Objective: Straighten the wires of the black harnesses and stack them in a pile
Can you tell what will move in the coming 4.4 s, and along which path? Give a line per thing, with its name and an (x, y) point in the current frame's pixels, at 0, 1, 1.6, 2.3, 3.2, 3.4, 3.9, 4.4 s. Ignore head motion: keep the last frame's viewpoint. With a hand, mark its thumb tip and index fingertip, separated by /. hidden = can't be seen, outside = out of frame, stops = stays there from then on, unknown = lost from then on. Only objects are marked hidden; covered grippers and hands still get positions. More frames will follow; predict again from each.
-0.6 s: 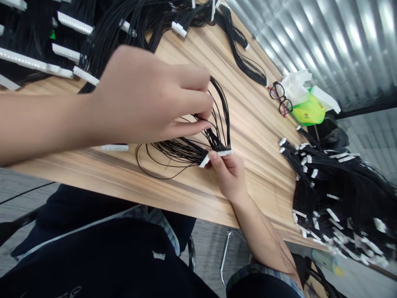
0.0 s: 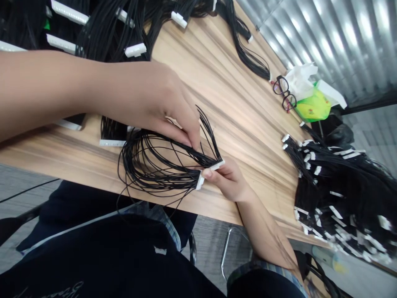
black wire harness with white connectors: (169, 159) (167, 160) (164, 163) (219, 112) (214, 110) (221, 108) (179, 148) (166, 164)
left hand: (208, 142)/(197, 150) (213, 137)/(209, 141) (206, 144)/(204, 152) (204, 130)/(205, 137) (204, 183)/(179, 171) (206, 125)/(207, 128) (207, 115)/(204, 116) (208, 147)/(205, 152)
right hand: (199, 173)/(196, 188) (200, 162)/(196, 180) (198, 163)/(195, 183) (225, 135)/(217, 150) (231, 132)/(221, 147) (227, 137)/(217, 149) (204, 154)/(199, 171) (199, 163)/(200, 184)

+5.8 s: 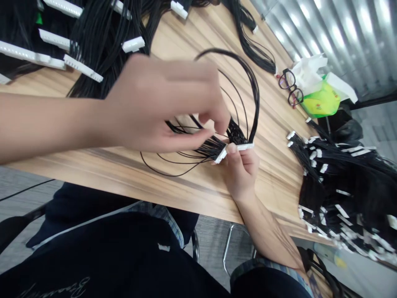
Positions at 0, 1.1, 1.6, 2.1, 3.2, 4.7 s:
black wire harness with white connectors: (223, 132) (220, 112) (221, 107) (219, 109) (212, 108) (205, 105)
left hand: (210, 125)/(214, 128) (213, 152)/(192, 146) (208, 127)/(210, 130) (204, 132)/(208, 134) (206, 140)/(197, 140) (204, 131)/(205, 133)
right hand: (228, 145)/(217, 153) (225, 142)/(214, 154) (228, 142)/(217, 152) (230, 139)/(220, 149) (218, 142)/(208, 152) (213, 147)/(203, 158)

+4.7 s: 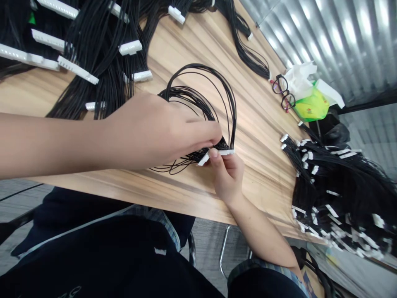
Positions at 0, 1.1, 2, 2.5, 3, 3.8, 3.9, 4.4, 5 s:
black wire harness with white connectors: (202, 109) (209, 115) (214, 113) (198, 132) (184, 153) (218, 120) (218, 120) (209, 112) (199, 126)
left hand: (201, 135)/(202, 136) (193, 125)/(193, 138) (204, 127)/(204, 128) (208, 116)/(190, 113) (209, 133)/(210, 137) (207, 128)/(188, 135) (203, 124)/(190, 134) (206, 140)/(191, 137) (210, 133)/(211, 123)
right hand: (210, 151)/(200, 161) (217, 146)/(206, 157) (223, 141)/(214, 152) (215, 146)/(203, 159) (203, 155)/(195, 173) (221, 145)/(210, 157) (221, 146)/(210, 158) (216, 146)/(207, 159) (219, 144)/(209, 154)

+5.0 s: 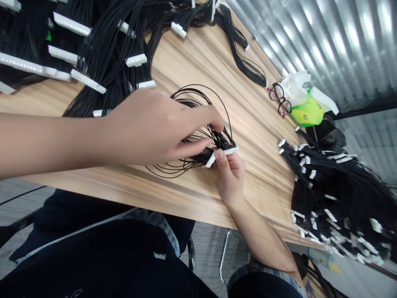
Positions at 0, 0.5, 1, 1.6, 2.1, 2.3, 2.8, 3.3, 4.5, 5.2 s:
black wire harness with white connectors: (200, 132) (176, 166) (169, 178) (165, 186) (190, 159) (206, 138) (205, 131) (203, 125) (200, 132) (168, 178)
left hand: (210, 139)/(211, 129) (210, 119)/(199, 116) (200, 144)/(205, 148) (210, 153)/(207, 156) (208, 151)/(204, 148) (209, 153)/(201, 149) (208, 141)/(197, 148) (204, 143)/(197, 145) (220, 96)/(191, 101) (203, 140)/(196, 141)
right hand: (219, 149)/(209, 159) (207, 167)/(200, 178) (203, 179)/(199, 194) (203, 180)/(201, 193) (215, 156)/(205, 165) (216, 153)/(206, 164) (217, 151)/(208, 160) (214, 151)/(203, 160) (222, 145)/(213, 154) (202, 177)/(201, 190)

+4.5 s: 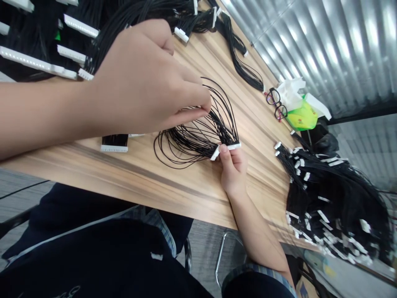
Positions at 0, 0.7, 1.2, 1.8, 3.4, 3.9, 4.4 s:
black wire harness with white connectors: (200, 132) (168, 175) (175, 165) hidden hidden hidden hidden
left hand: (220, 98)/(192, 102) (203, 138)/(195, 140) (213, 134)/(204, 126) unknown
right hand: (221, 145)/(212, 154) (201, 175)/(199, 189) (205, 163)/(197, 178) unknown

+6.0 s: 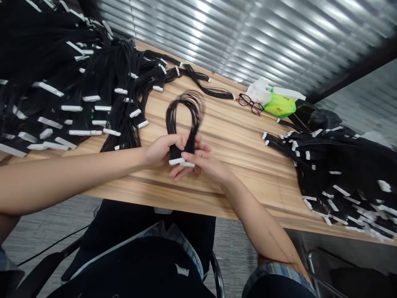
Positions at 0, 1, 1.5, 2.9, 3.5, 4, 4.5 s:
black wire harness with white connectors: (185, 124) (185, 123) (186, 122) (203, 115) (203, 116) (196, 121) (193, 125)
right hand: (181, 152)/(174, 165) (189, 142)/(180, 152) (180, 150)/(177, 160) (205, 138)/(204, 152) (203, 139)/(203, 147) (198, 143)/(197, 153) (192, 146)/(193, 158)

